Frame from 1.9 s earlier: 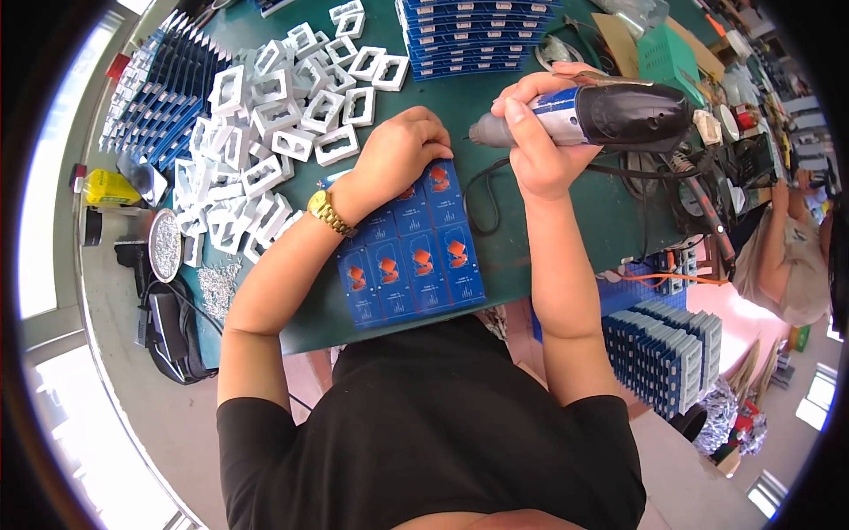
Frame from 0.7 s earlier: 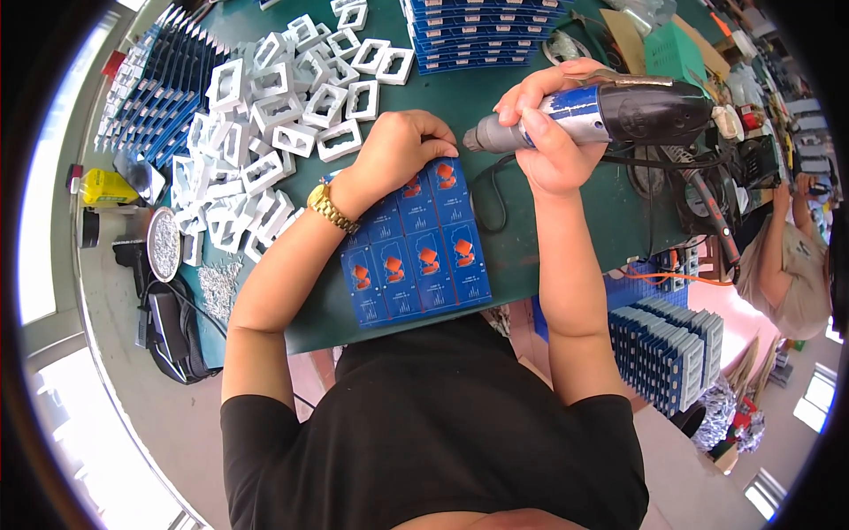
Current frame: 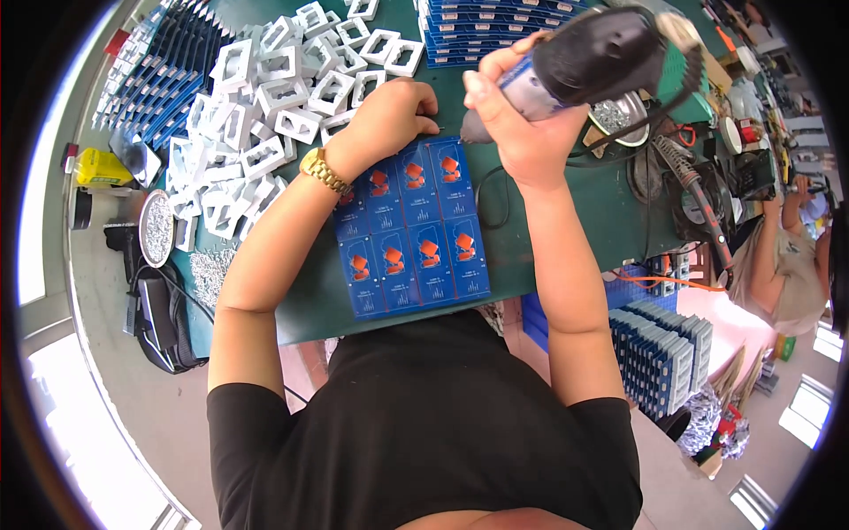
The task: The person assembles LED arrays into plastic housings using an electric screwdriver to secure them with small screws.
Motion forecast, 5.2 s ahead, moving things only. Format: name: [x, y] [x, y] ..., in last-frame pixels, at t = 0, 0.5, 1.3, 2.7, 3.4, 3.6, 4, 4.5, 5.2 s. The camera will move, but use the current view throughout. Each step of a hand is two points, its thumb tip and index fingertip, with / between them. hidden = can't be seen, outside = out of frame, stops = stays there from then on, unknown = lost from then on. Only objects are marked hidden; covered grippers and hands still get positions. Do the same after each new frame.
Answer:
blue, grey and black electric screwdriver: [550, 77] [525, 69] [577, 116] [493, 64] [530, 66] [572, 81] [548, 77] [539, 80] [526, 84]
left hand: [435, 122]/[429, 112] [441, 118]/[434, 113] [430, 143]/[431, 136] [385, 169]/[392, 132] [276, 264]/[269, 263] [263, 263]/[259, 264] [384, 152]/[383, 145] [416, 138]/[413, 134] [421, 146]/[417, 138]
right hand: [467, 84]/[507, 46] [454, 90]/[476, 43] [504, 101]/[556, 62] [425, 90]/[455, 67] [496, 90]/[488, 24] [547, 82]/[555, 19] [492, 66]/[533, 22] unknown

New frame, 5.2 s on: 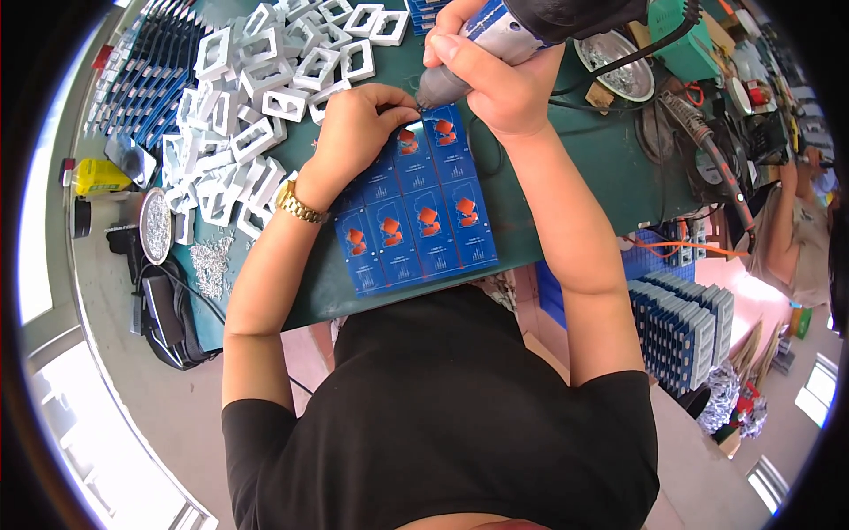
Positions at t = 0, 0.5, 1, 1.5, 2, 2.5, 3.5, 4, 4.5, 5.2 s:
blue, grey and black electric screwdriver: [511, 26] [455, 29] [418, 18] [605, 37] [583, 92] [474, 86] [468, 92] [469, 109] [468, 131] [364, 92]
left hand: [414, 113]/[410, 106] [398, 130]/[399, 111] [266, 273]/[250, 260] [272, 249]/[268, 251] [261, 222]/[258, 221] [357, 158]/[354, 154] [358, 172]/[358, 164] [359, 171]/[359, 162] [362, 169]/[362, 161] [255, 227]/[238, 218]
right hand: [441, 35]/outside [380, 50]/[399, 35] [359, 65]/[368, 26] [589, 15]/outside [527, 74]/[567, 17] [380, 98]/[436, 12] [388, 114]/[413, 42] [398, 131]/[424, 49] [395, 146]/[432, 63] [320, 134]/[306, 75]

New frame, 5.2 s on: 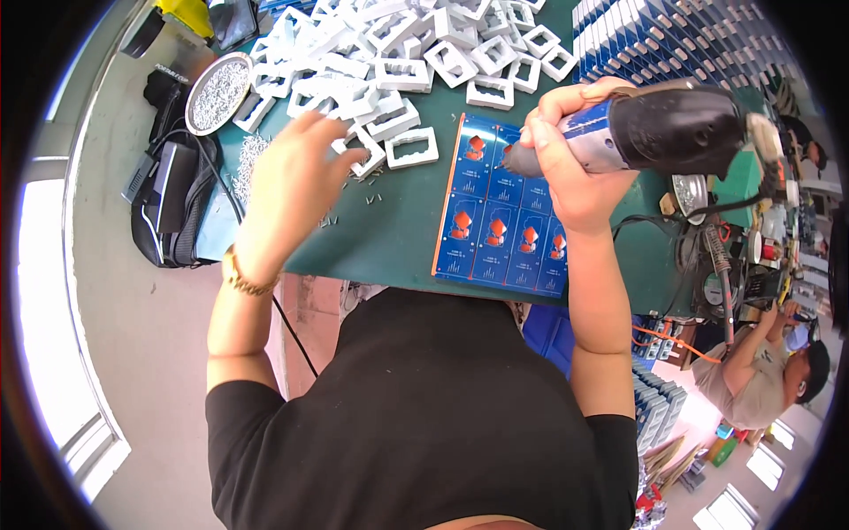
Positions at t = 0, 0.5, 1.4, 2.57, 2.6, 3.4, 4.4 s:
blue, grey and black electric screwdriver: [610, 136] [615, 130] [679, 204] [675, 211] [676, 211] [633, 153] [709, 196]
small silver screw: hidden hidden [347, 132] [521, 176] [522, 175] hidden hidden
left hand: [357, 156]/[344, 136] [294, 164]/[287, 159] [338, 140]/[338, 131] [509, 178]/[516, 170] [508, 178]/[516, 170] [382, 203]/[388, 184] [338, 164]/[333, 160]
right hand: [535, 128]/[583, 88] [545, 133]/[587, 75] [631, 170]/[685, 155] [627, 189]/[679, 157] [628, 189]/[679, 157] [562, 138]/[619, 105] [704, 179]/[728, 152]

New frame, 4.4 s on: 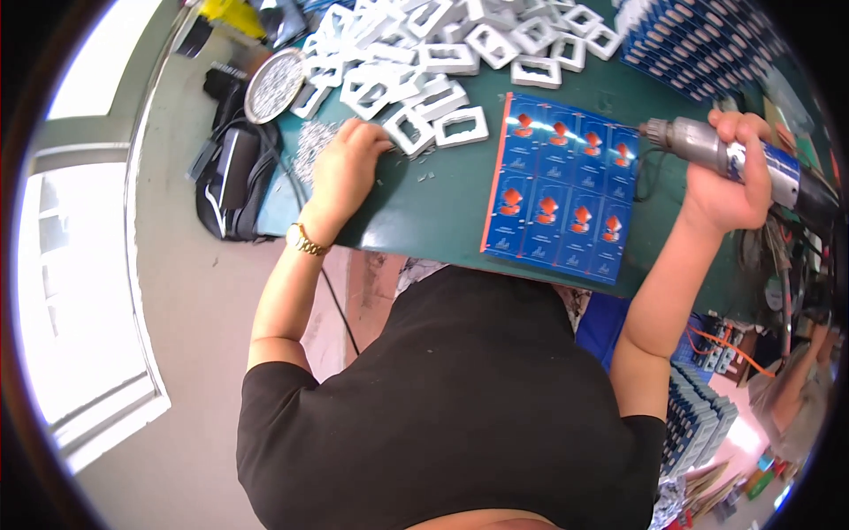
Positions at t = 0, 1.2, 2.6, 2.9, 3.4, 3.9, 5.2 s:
blue, grey and black electric screwdriver: [756, 166] [823, 307] [743, 237] [748, 242] [751, 243] [745, 241] [780, 279]
left hand: [390, 147]/[385, 142] [631, 162]/[630, 148] [619, 165]/[618, 158] [620, 166]/[619, 161] [613, 167]/[622, 161] [613, 167]/[622, 161] [421, 185]/[421, 171]

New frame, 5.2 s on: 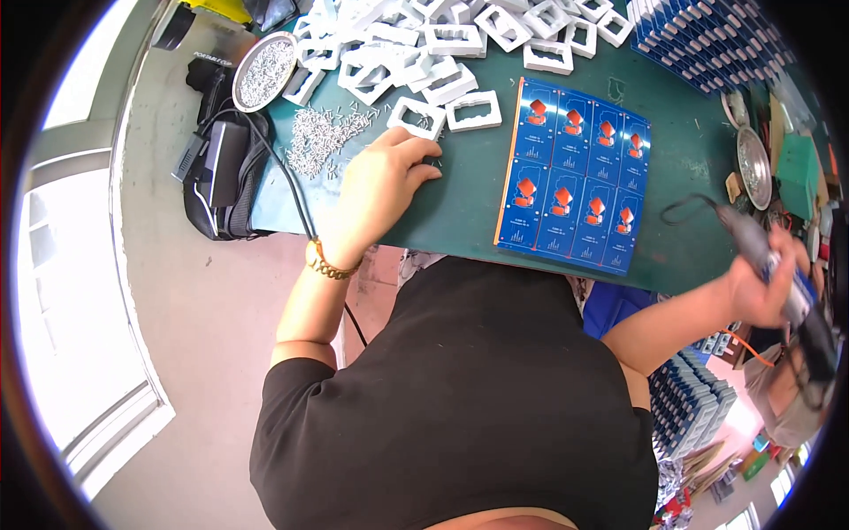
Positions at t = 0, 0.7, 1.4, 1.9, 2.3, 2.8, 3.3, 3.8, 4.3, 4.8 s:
blue, grey and black electric screwdriver: [785, 285] [746, 296] [761, 277] [753, 230] [746, 177] [728, 132] [763, 200] [749, 235] stops
left hand: [427, 173]/[427, 158] [593, 134]/[602, 128] [613, 142]/[614, 135] [611, 148]/[615, 139] [614, 150]/[617, 141] [417, 176]/[408, 154] [433, 168]/[425, 163] [601, 163]/[601, 153] [615, 151]/[613, 141] [610, 153]/[611, 144]
right hand: [788, 263]/[810, 257] [750, 264]/[782, 269] [768, 249]/[788, 242] [730, 195]/[770, 182] [697, 139]/[745, 112] [670, 115]/[716, 87] [739, 183]/[775, 143] [708, 185]/[762, 173] [708, 185]/[763, 182] [717, 194]/[768, 190]

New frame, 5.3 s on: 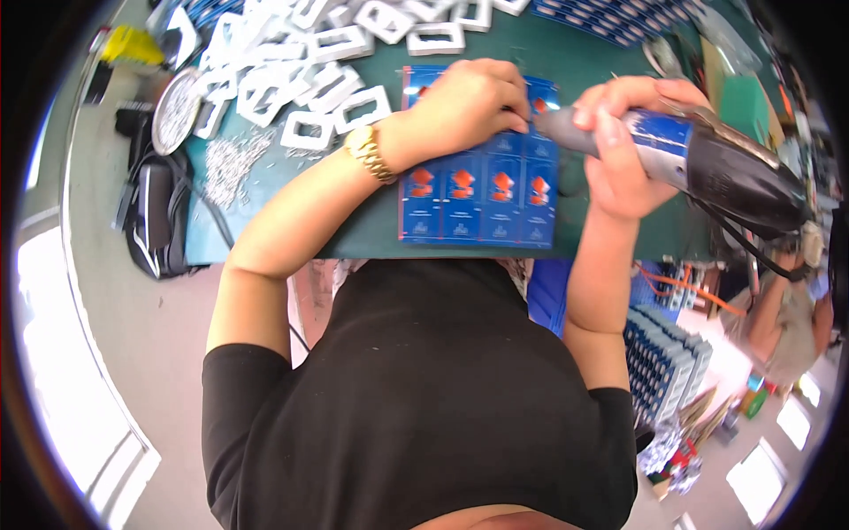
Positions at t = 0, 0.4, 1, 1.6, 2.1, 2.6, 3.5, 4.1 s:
blue, grey and black electric screwdriver: [667, 148] [653, 98] [699, 151] [709, 253] [711, 215] [682, 161] [674, 181] [665, 177]
small silver screw: hidden hidden hidden [266, 74] [502, 92] [498, 105] hidden hidden
left hand: [518, 126]/[521, 115] [281, 128]/[270, 118] [240, 131]/[238, 131] [262, 90]/[263, 80] [492, 75]/[492, 72] [484, 99]/[484, 90] [489, 126]/[491, 118] [491, 127]/[492, 120]
right hand: [599, 116]/[670, 78] [585, 88]/[640, 37] [636, 168]/[684, 97] [657, 248]/[730, 220] [663, 177]/[739, 157] [640, 123]/[689, 99] [635, 161]/[705, 135] [631, 170]/[700, 122]

